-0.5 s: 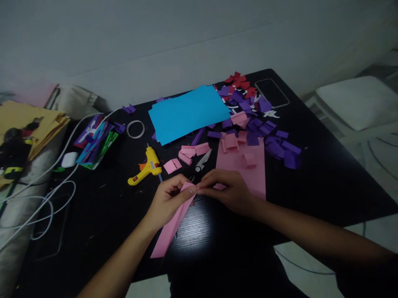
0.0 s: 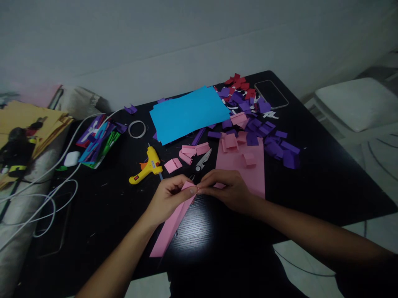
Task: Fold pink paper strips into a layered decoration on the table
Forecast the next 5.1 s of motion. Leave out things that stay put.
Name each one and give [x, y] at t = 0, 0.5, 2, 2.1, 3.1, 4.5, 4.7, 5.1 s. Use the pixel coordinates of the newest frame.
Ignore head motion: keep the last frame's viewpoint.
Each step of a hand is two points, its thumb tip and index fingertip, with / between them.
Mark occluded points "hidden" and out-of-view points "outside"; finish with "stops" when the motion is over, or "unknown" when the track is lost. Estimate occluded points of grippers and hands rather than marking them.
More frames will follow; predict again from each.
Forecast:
long folded pink paper strip: [173, 219] [174, 225] [176, 224] [175, 224] [179, 227] [185, 204] [183, 200] [185, 200]
right hand: [212, 195]/[212, 193] [210, 200]/[210, 198] [210, 195]/[210, 192] [211, 194]/[210, 192] [211, 191]/[215, 193] [218, 171]/[222, 177] [218, 170]/[220, 174] [212, 180]/[218, 183]

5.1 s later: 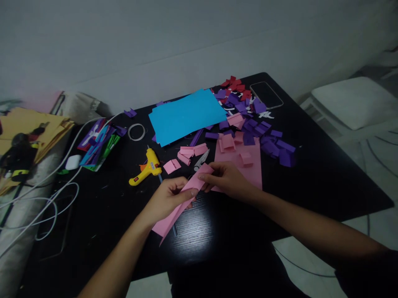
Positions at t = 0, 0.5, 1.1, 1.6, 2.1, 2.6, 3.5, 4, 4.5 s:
long folded pink paper strip: [184, 200] [183, 201] [180, 207] [179, 209] [178, 209] [177, 210] [172, 222] [172, 222] [179, 210]
left hand: [212, 194]/[208, 200] [211, 196]/[206, 202] [211, 204]/[204, 209] [212, 205]/[208, 210] [213, 205]/[208, 210] [210, 205]/[207, 209] [213, 201]/[205, 208] [211, 199]/[205, 207] [213, 199]/[208, 207]
right hand: [210, 180]/[216, 183] [210, 181]/[213, 175] [213, 202]/[211, 193] [212, 205]/[212, 199] [212, 208]/[211, 202] [215, 200]/[214, 195] [214, 207]/[212, 202] [211, 199]/[211, 185] [211, 188]/[220, 192]

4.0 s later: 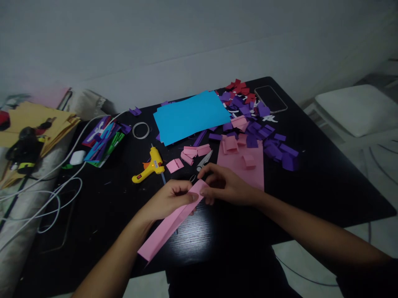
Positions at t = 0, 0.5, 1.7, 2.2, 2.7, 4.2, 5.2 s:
long folded pink paper strip: [174, 219] [182, 208] [183, 174] [211, 217] [214, 217] [225, 216] [227, 219]
left hand: [214, 199]/[206, 206] [215, 199]/[210, 207] [174, 161]/[177, 173] [218, 191]/[212, 204] [218, 195]/[214, 203] [210, 196]/[216, 190] [210, 197]/[214, 193]
right hand: [214, 199]/[214, 185] [214, 188]/[222, 192] [216, 200]/[228, 198] [212, 189]/[216, 189] [211, 186]/[216, 189] [211, 192]/[212, 193] [212, 194]/[213, 196]

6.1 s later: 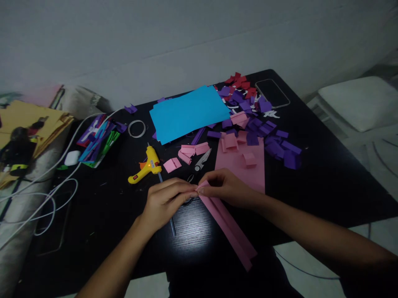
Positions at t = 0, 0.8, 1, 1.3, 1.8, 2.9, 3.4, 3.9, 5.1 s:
long folded pink paper strip: [226, 223] [226, 223] [225, 224] [224, 224] [223, 226] [220, 217] [223, 217] [223, 218] [217, 205]
left hand: [208, 197]/[212, 194] [208, 197]/[213, 194] [207, 197]/[212, 194] [208, 197]/[213, 193] [208, 198]/[213, 195] [204, 187]/[202, 194] [203, 185]/[201, 195] [207, 185]/[206, 193] [200, 180]/[199, 189]

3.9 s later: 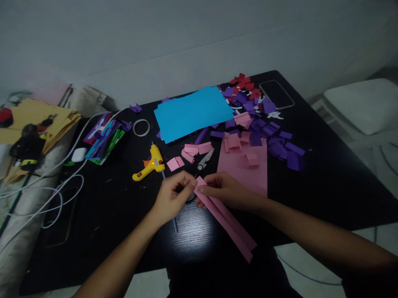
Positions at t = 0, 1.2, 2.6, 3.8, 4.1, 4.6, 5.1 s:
long folded pink paper strip: [225, 216] [219, 203] [204, 189] [206, 191] [205, 189] [203, 189] [199, 187]
left hand: [210, 183]/[208, 192] [203, 179]/[201, 187] [207, 187]/[209, 182] [211, 197]/[211, 192] stops

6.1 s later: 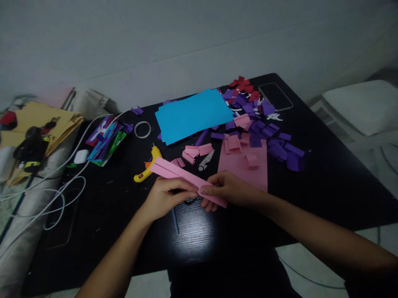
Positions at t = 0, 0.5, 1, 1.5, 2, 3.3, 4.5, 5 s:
long folded pink paper strip: [190, 181] [183, 178] [178, 176] [172, 173] [172, 173] [178, 175] [194, 183] [194, 184]
left hand: [211, 198]/[210, 195] [211, 197]/[211, 192] [210, 196]/[211, 192] [206, 193]/[206, 189] [203, 192]/[204, 187] [210, 188]/[208, 182] [212, 197]/[212, 191] [211, 198]/[211, 192]
right hand: [211, 195]/[214, 203] [211, 193]/[214, 201] [210, 194]/[214, 200] [212, 190]/[215, 197] [213, 187]/[216, 194] [216, 188]/[215, 195] [213, 191]/[216, 197] [212, 195]/[218, 201]

